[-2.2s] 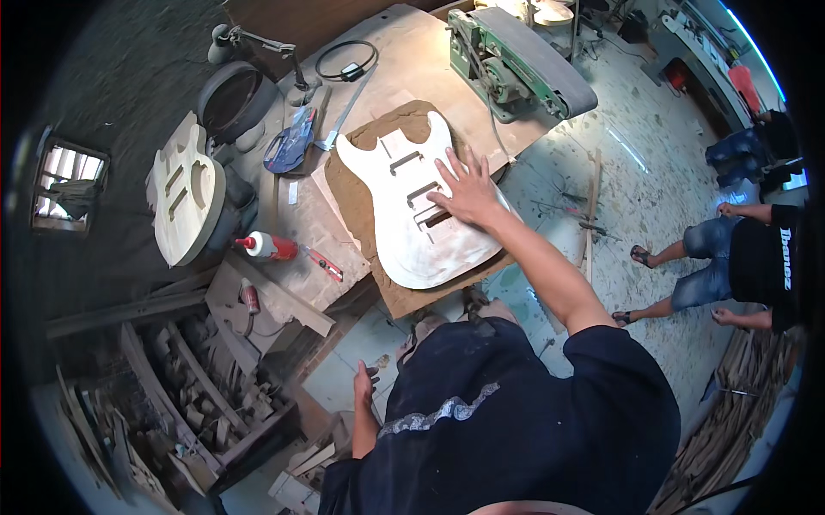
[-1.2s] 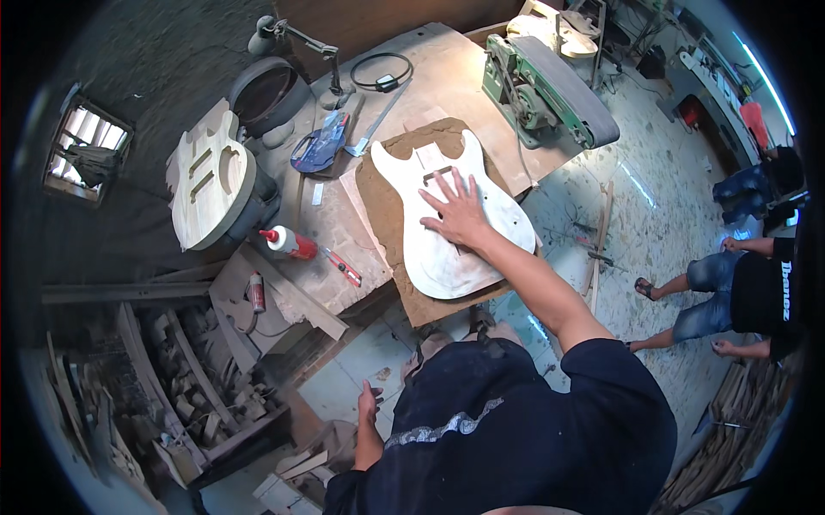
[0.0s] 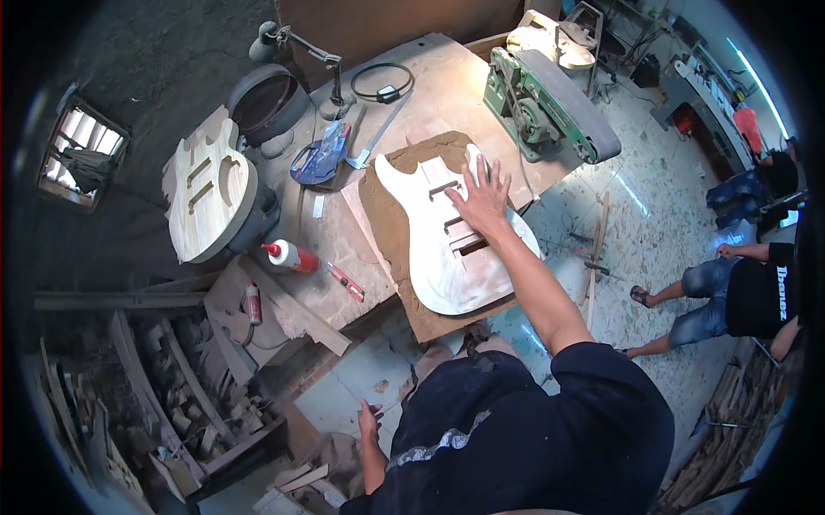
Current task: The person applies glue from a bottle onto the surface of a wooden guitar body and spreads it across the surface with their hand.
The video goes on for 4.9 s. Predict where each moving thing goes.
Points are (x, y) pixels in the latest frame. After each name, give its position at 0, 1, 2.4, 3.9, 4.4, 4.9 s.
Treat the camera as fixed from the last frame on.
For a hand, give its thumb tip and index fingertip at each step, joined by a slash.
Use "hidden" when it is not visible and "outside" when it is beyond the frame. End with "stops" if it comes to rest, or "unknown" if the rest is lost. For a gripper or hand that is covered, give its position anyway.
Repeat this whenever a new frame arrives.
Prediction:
large white glue bottle with red label and nozzle: (293, 257) (293, 257) (404, 378) (545, 268) (546, 260) (535, 249)
left hand: (360, 397)/(380, 405) (309, 265)/(285, 267) (402, 373)/(385, 364) (536, 313)/(551, 257) (534, 320)/(540, 260) (532, 300)/(531, 259)
right hand: (447, 191)/(464, 166) (544, 235)/(511, 232) (518, 307)/(526, 273) (531, 300)/(602, 219) (529, 268)/(600, 195) (520, 257)/(580, 188)

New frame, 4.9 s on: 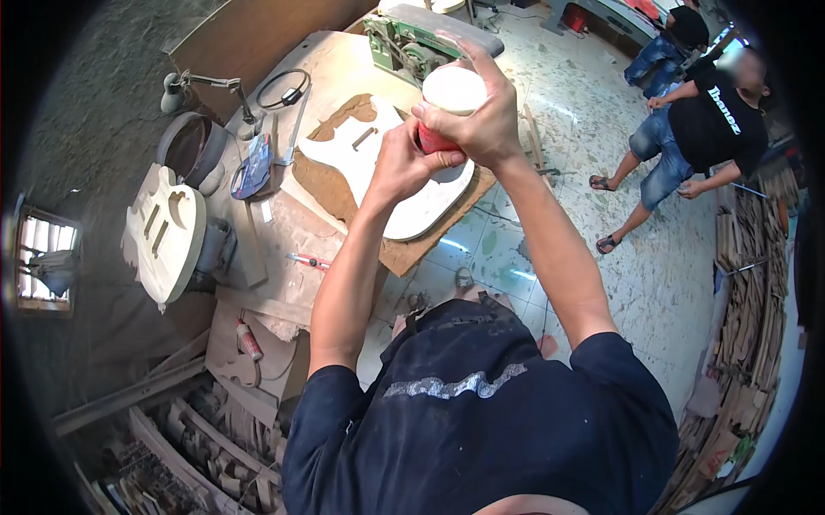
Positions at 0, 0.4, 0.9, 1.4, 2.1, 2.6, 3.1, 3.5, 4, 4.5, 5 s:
large white glue bottle with red label and nozzle: (445, 118) (447, 111) (462, 77) (439, 55) (391, 40) (418, 38) (463, 46) (464, 69) (428, 75) (405, 89) (454, 99)
left hand: (466, 161)/(451, 134) (467, 154)/(451, 131) (486, 119)/(468, 98) (460, 90)/(447, 71) (415, 68)/(400, 50) (442, 66)/(425, 46) (484, 78)/(469, 55) (487, 103)/(473, 79) (458, 107)/(444, 82) (437, 120)/(425, 97) (453, 124)/(435, 90)
right hand: (422, 108)/(439, 40) (422, 103)/(445, 40) (439, 61)/(459, 7) (420, 33)/outside (377, 21)/outside (404, 13)/outside (453, 19)/outside (450, 32)/outside (396, 44)/(404, 11) (371, 57)/(382, 13) (426, 78)/(454, 23)

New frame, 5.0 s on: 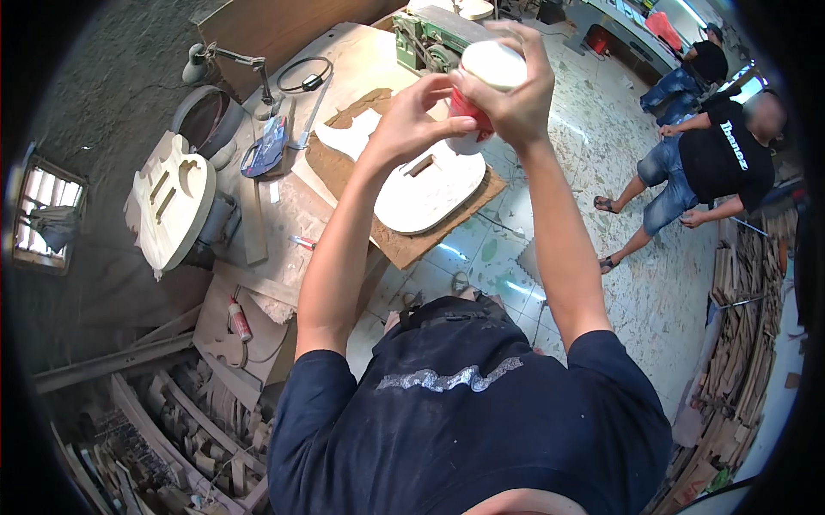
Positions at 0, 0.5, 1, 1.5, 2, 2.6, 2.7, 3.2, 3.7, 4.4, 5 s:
large white glue bottle with red label and nozzle: (480, 100) (502, 159) (519, 216) (485, 230) (317, 243) (267, 258) (262, 259) stops
left hand: (475, 124)/(461, 90) (455, 180)/(505, 204) (499, 192)/(514, 205) (496, 230)/(467, 209) (330, 245)/(303, 238) (279, 248)/(253, 259) (275, 247)/(248, 260) (276, 262)/(255, 271) (280, 287)/(257, 295) (283, 313)/(269, 319) (284, 324)/(274, 330)
right hand: (457, 75)/(490, 28) (511, 137)/(553, 119) (545, 235)/(575, 218) (524, 242)/(530, 229) (526, 234)/(528, 228) (507, 229)/(512, 218) (495, 232)/(502, 218) (458, 220)/(469, 191) (446, 233)/(449, 203) (417, 241)/(422, 211) (417, 245)/(428, 214)

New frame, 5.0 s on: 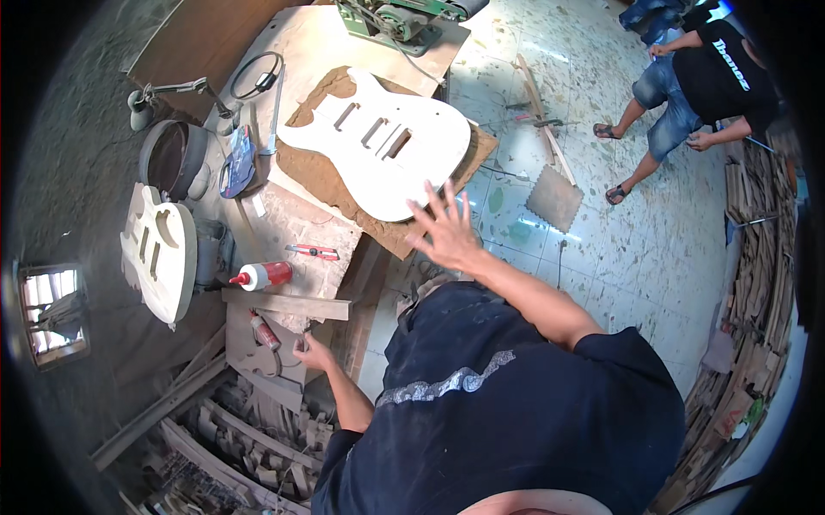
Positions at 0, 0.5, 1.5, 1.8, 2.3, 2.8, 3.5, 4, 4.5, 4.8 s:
left hand: (305, 332)/(297, 340) (314, 332)/(307, 340) (326, 342)/(320, 352) (327, 340)/(322, 348) (331, 334)/(325, 343) (333, 337)/(329, 347) (336, 342)/(331, 351) (341, 342)/(335, 353) (351, 349)/(344, 359) (364, 350)/(359, 361)
right hand: (412, 230)/(417, 193) (410, 242)/(411, 204) (423, 199)/(421, 166) (446, 171)/(454, 141) (458, 175)/(466, 143) (461, 171)/(470, 139) (452, 171)/(451, 140) (462, 162)/(461, 132) (456, 154)/(445, 128) (453, 132)/(442, 104)

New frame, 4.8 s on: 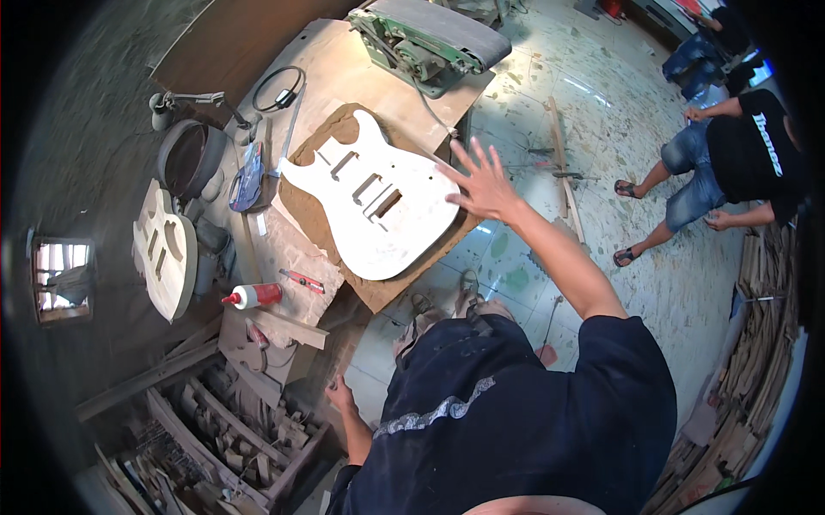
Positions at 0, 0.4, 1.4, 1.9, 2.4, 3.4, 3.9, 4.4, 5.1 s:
left hand: (338, 373)/(334, 381) (348, 383)/(343, 392) (356, 382)/(354, 389) (349, 374)/(348, 380) stops
right hand: (445, 196)/(442, 162) (436, 187)/(422, 161) (419, 226)/(406, 193) (420, 217)/(410, 188) unknown

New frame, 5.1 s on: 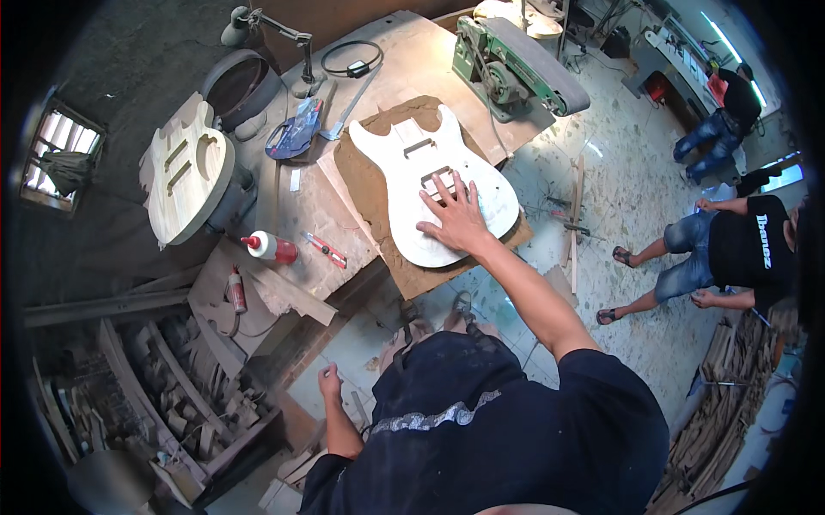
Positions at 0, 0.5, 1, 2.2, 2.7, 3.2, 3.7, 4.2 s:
left hand: (333, 362)/(332, 367) (331, 360)/(329, 365) (328, 361)/(327, 367) (322, 353)/(322, 360) (324, 356)/(323, 364) (323, 357)/(322, 365) (328, 351)/(328, 359) (328, 345)/(326, 353)
right hand: (420, 225)/(424, 194) (421, 227)/(425, 196) (420, 232)/(423, 199) (449, 240)/(453, 209) (455, 233)/(460, 201) (471, 223)/(481, 189) (449, 242)/(468, 209) unknown

